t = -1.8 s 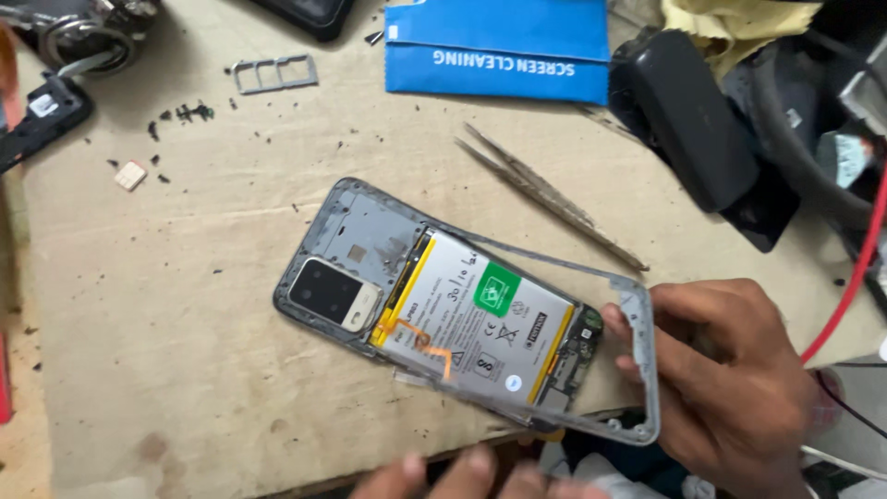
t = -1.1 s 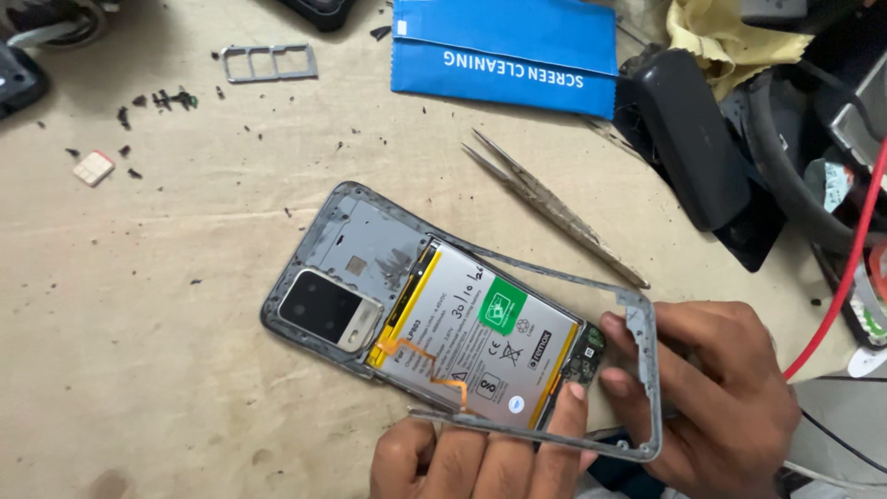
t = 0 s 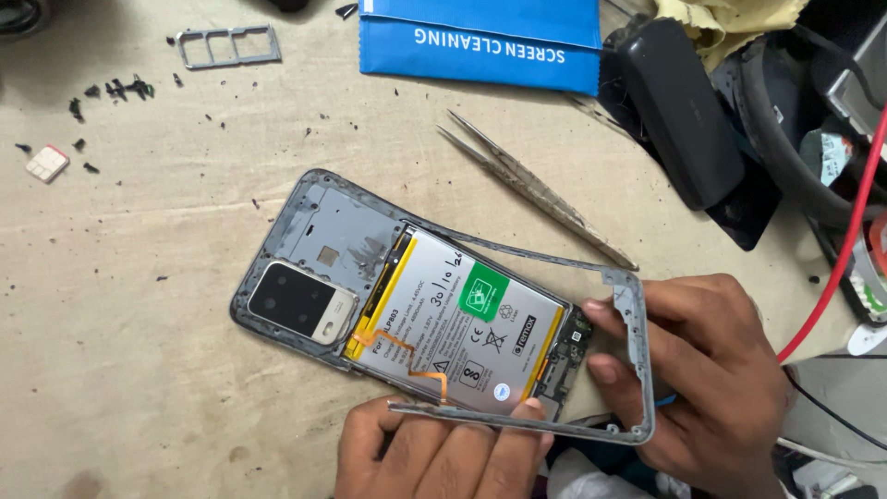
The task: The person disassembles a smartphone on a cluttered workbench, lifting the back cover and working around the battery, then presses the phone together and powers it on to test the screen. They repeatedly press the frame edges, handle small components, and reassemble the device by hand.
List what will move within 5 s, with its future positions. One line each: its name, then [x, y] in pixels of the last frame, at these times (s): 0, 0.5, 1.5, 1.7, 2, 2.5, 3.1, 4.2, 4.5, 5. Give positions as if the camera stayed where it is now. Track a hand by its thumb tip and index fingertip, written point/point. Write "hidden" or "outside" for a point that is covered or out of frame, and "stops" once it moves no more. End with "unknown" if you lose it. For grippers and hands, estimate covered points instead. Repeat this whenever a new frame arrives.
left hand: [551, 440]/[530, 409] [557, 446]/[523, 384] [551, 429]/[540, 383] [539, 437]/[529, 397] [526, 452]/[514, 411] [528, 445]/[517, 401] [550, 438]/[529, 386] [547, 433]/[542, 424] [528, 442]/[520, 433] [530, 431]/[539, 428]
right hand: [584, 353]/[599, 302] [589, 377]/[588, 300] [603, 366]/[604, 301] [602, 363]/[604, 303] [601, 363]/[597, 324] [580, 402]/[588, 345] [577, 408]/[588, 340] [572, 409]/[579, 333] [569, 413]/[571, 343] [568, 422]/[564, 350]

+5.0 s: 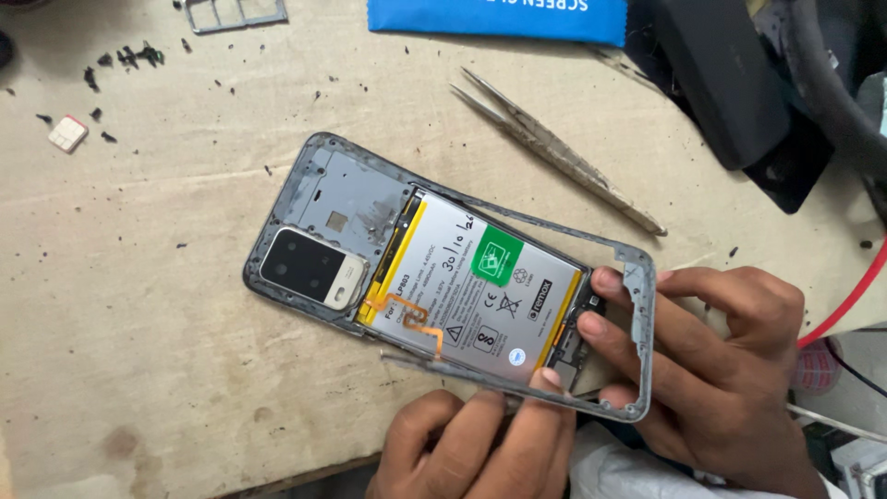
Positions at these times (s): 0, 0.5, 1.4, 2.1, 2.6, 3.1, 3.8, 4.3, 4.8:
opened grey smartphone: [443, 274] [445, 272] [424, 282] [428, 274] [423, 270] [436, 297] hidden [190, 415] [188, 365]
left hand: [549, 394]/[557, 391] [561, 406]/[570, 388] [546, 399]/[550, 404] [551, 409]/[543, 417] [559, 375]/[567, 372] [488, 444]/[499, 440] unknown
right hand: [588, 387]/[585, 315] [586, 394]/[593, 312] [597, 394]/[614, 305] [586, 395]/[604, 317] [582, 390]/[605, 311] [561, 418]/[580, 408] outside [310, 381]/[289, 374] [294, 334]/[263, 308]

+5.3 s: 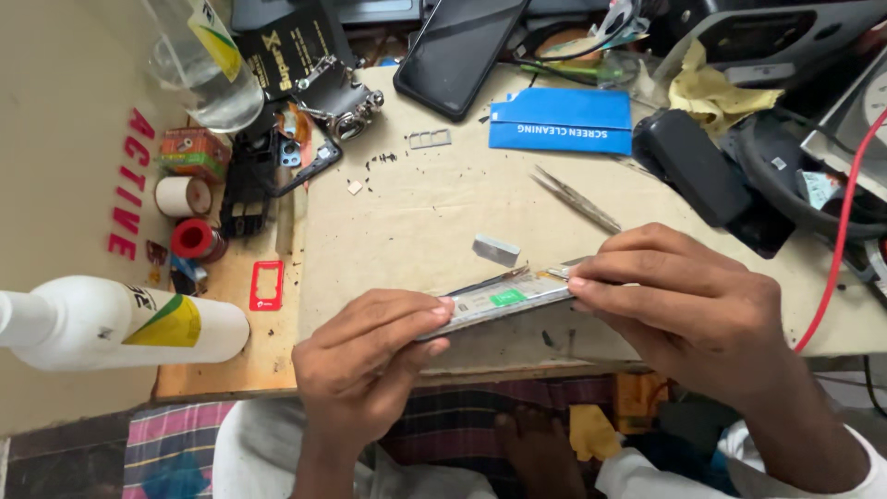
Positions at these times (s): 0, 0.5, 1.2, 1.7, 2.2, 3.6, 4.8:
opened grey smartphone: [506, 298] [484, 301] [434, 295] [432, 307] [595, 331] [622, 322] [603, 307]
left hand: [444, 337]/[439, 310] [449, 335]/[444, 307] [422, 322]/[404, 290] [426, 328]/[408, 304] [582, 351]/[568, 309] [661, 369]/[677, 292] [569, 317]/[577, 274]
right hand: [579, 309]/[572, 281] [541, 314]/[524, 288] [460, 310]/[447, 283] [460, 317]/[443, 291] [634, 347]/[665, 295] [720, 335]/[756, 306] [714, 340]/[733, 321]

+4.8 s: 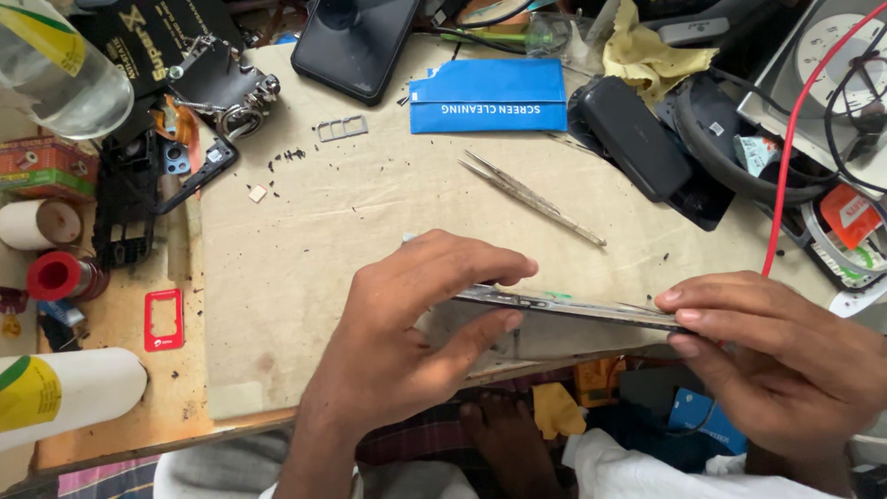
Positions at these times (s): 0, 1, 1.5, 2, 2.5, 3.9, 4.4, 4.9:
opened grey smartphone: [554, 306] [550, 287] [519, 281] [480, 262] [571, 278] [542, 297] [492, 278] [460, 270]
left hand: [517, 325]/[521, 278] [528, 317]/[519, 254] [501, 308]/[510, 257] [496, 275]/[505, 221] [546, 287]/[553, 259] [528, 320]/[529, 269] [464, 286]/[451, 257] [464, 272]/[445, 192]
right hand: [671, 327]/[689, 307] [631, 316]/[653, 271] [578, 294]/[590, 252] [508, 272]/[531, 235] [674, 298]/[697, 253] [583, 314]/[584, 291] [572, 295]/[559, 263] [521, 285]/[486, 255]

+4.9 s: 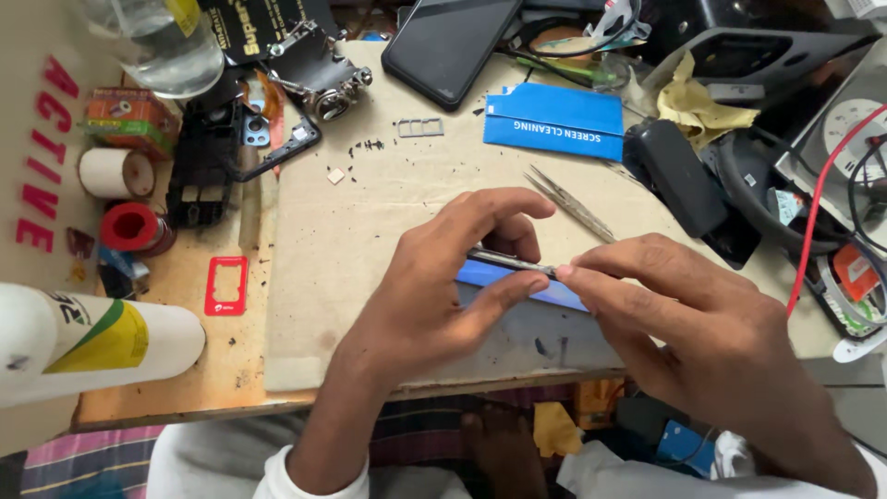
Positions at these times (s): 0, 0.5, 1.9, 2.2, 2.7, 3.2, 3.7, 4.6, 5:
opened grey smartphone: [541, 280] [538, 280] [568, 315] [520, 319] [425, 286] [450, 295] [445, 300] [435, 296] [449, 248]
small flat metal blade: hidden hidden hidden hidden [489, 241] [533, 225] [491, 270] [458, 286] [628, 245]
left hand: [543, 283]/[544, 207] [551, 279]/[542, 201] [545, 306]/[554, 229] [500, 315]/[501, 256] [382, 266]/[350, 207] [420, 280]/[394, 209] [426, 298]/[406, 217] [445, 300]/[420, 211] [449, 298]/[425, 274]
right hand: [590, 302]/[570, 269] [577, 292]/[561, 263] [629, 322]/[613, 291] [653, 262]/[639, 240] [499, 255]/[515, 241] [550, 240]/[525, 216] [486, 282]/[476, 255] [481, 296]/[464, 275] [600, 268]/[593, 238]

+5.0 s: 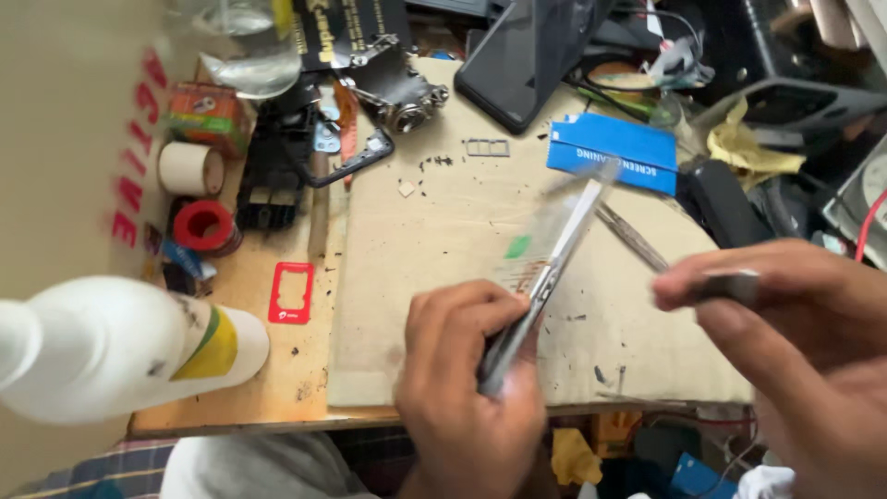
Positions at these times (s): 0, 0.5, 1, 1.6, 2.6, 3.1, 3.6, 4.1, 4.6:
opened grey smartphone: [541, 277] [530, 261] [517, 311] [504, 336] stops
small flat metal blade: [729, 288] [609, 272] [580, 304] [583, 338] [574, 352] [562, 355] [568, 347] [560, 345] [560, 342]
left hand: [534, 328]/[518, 302] [618, 395]/[562, 305] [535, 337]/[529, 260] [543, 354]/[501, 310] [534, 359]/[534, 330] [527, 362]/[543, 344] [526, 372]/[533, 354] [527, 361]/[529, 357] [535, 360]/[519, 351]
right hand: [694, 308]/[692, 278] [610, 298]/[586, 268] [599, 319]/[558, 272] [599, 351]/[564, 320] [584, 361]/[558, 339] [569, 350]/[545, 341] [575, 354]/[547, 335] [568, 351]/[540, 337] [569, 349]/[535, 327]

